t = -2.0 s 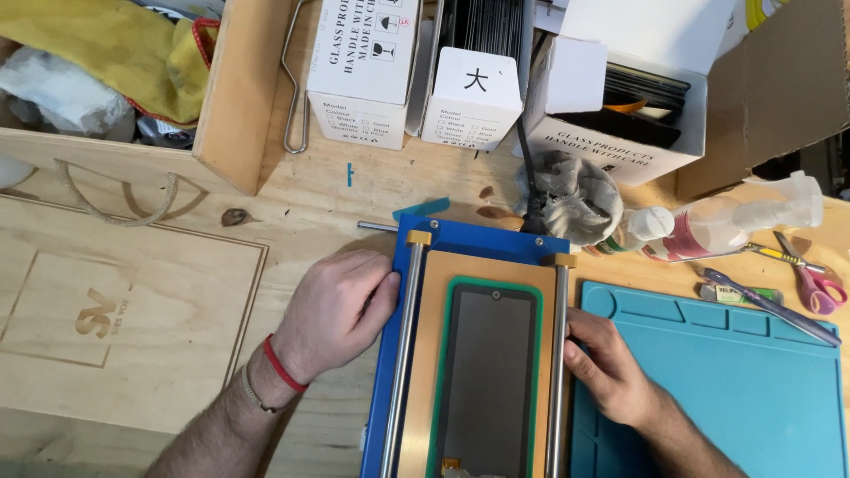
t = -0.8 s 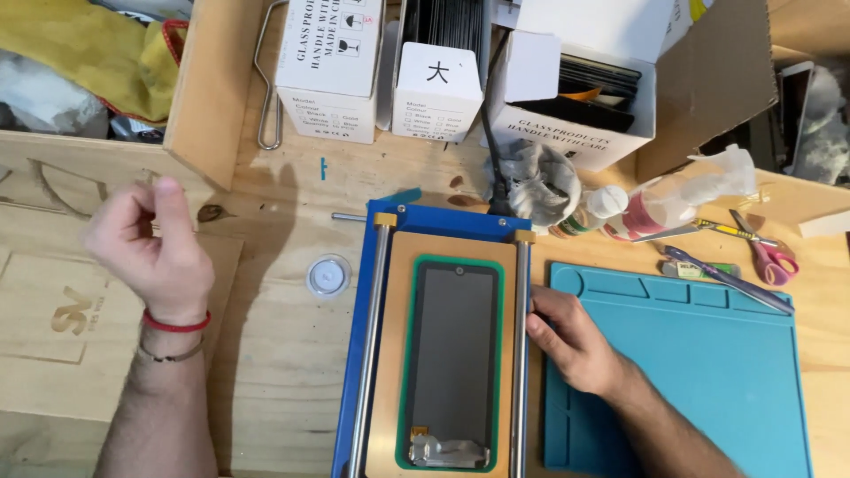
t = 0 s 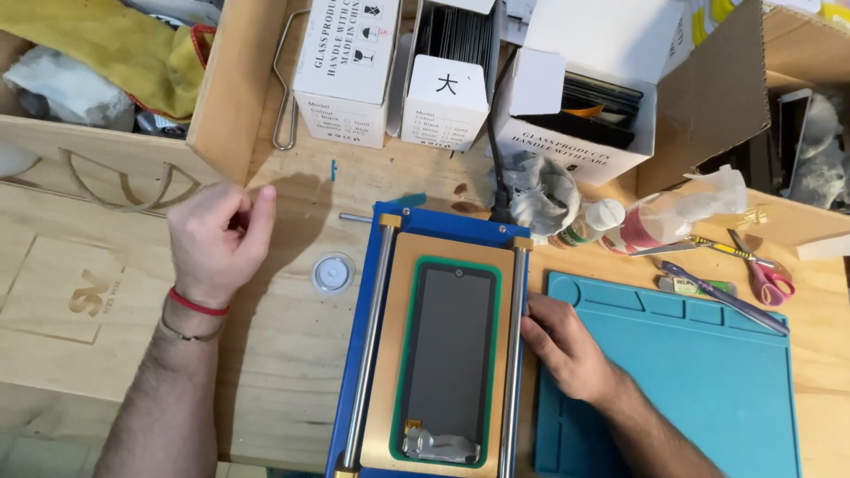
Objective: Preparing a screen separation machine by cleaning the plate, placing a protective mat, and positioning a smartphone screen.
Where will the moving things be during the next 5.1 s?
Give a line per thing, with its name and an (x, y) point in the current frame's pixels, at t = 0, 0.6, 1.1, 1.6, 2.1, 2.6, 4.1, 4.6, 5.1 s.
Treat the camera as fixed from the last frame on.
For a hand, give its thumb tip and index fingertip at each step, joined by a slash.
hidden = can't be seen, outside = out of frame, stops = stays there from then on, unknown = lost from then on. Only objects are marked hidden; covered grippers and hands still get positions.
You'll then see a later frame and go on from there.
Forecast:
left hand: (264, 185)/(236, 232) (297, 204)/(265, 245) (323, 222)/(285, 257) (327, 227)/(290, 261) (327, 227)/(293, 260) (332, 229)/(295, 263) (337, 235)/(301, 269) stops
right hand: (522, 322)/(524, 339) (523, 319)/(500, 328) (522, 320)/(496, 321) (520, 317)/(505, 328) (520, 319)/(501, 330) (570, 282)/(574, 288) (659, 239)/(664, 246) (569, 245)/(570, 239) (565, 262)/(573, 266)

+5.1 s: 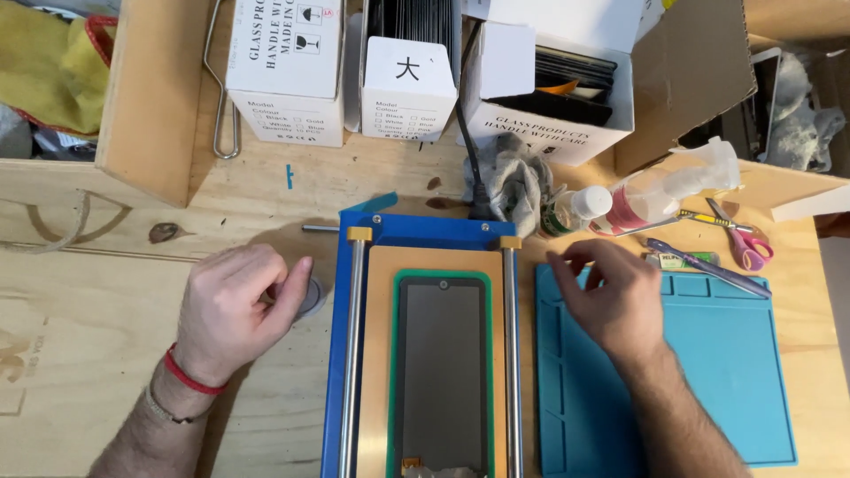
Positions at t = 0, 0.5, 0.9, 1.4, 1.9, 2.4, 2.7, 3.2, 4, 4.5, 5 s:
left hand: (306, 254)/(269, 302) (306, 257)/(267, 304) (304, 257)/(268, 304) (306, 257)/(267, 303) (345, 334)/(318, 333) (346, 335)/(323, 324) stops
right hand: (554, 254)/(564, 258) (532, 257)/(532, 259) (528, 267)/(515, 221) (549, 268)/(542, 269) (522, 355)/(508, 351) (522, 357)/(501, 346) (522, 356)/(499, 348) (523, 357)/(507, 349) (523, 356)/(502, 349) (524, 358)/(497, 346) (523, 357)/(504, 351)

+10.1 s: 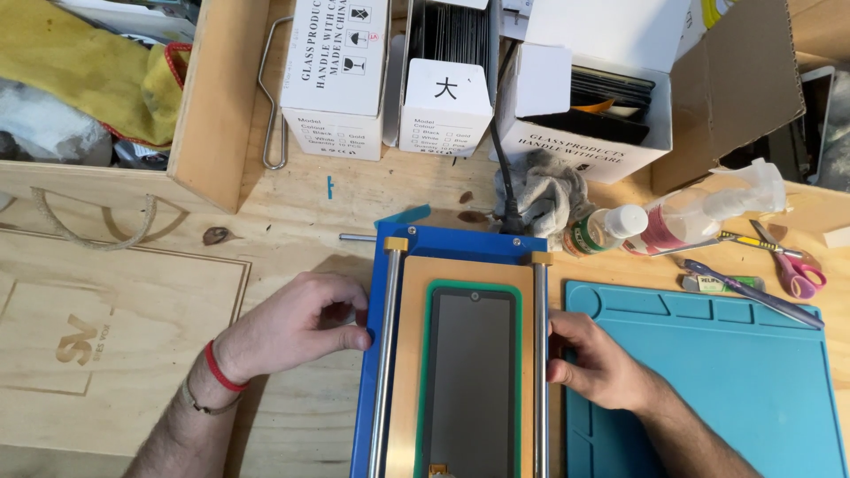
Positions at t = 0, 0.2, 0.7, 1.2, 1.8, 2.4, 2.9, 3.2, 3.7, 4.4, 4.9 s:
left hand: (375, 341)/(357, 327) (374, 341)/(357, 327) (349, 300)/(348, 308) (526, 409)/(533, 318) (575, 467)/(525, 314) (527, 465)/(529, 313) (377, 259)/(348, 298) stops

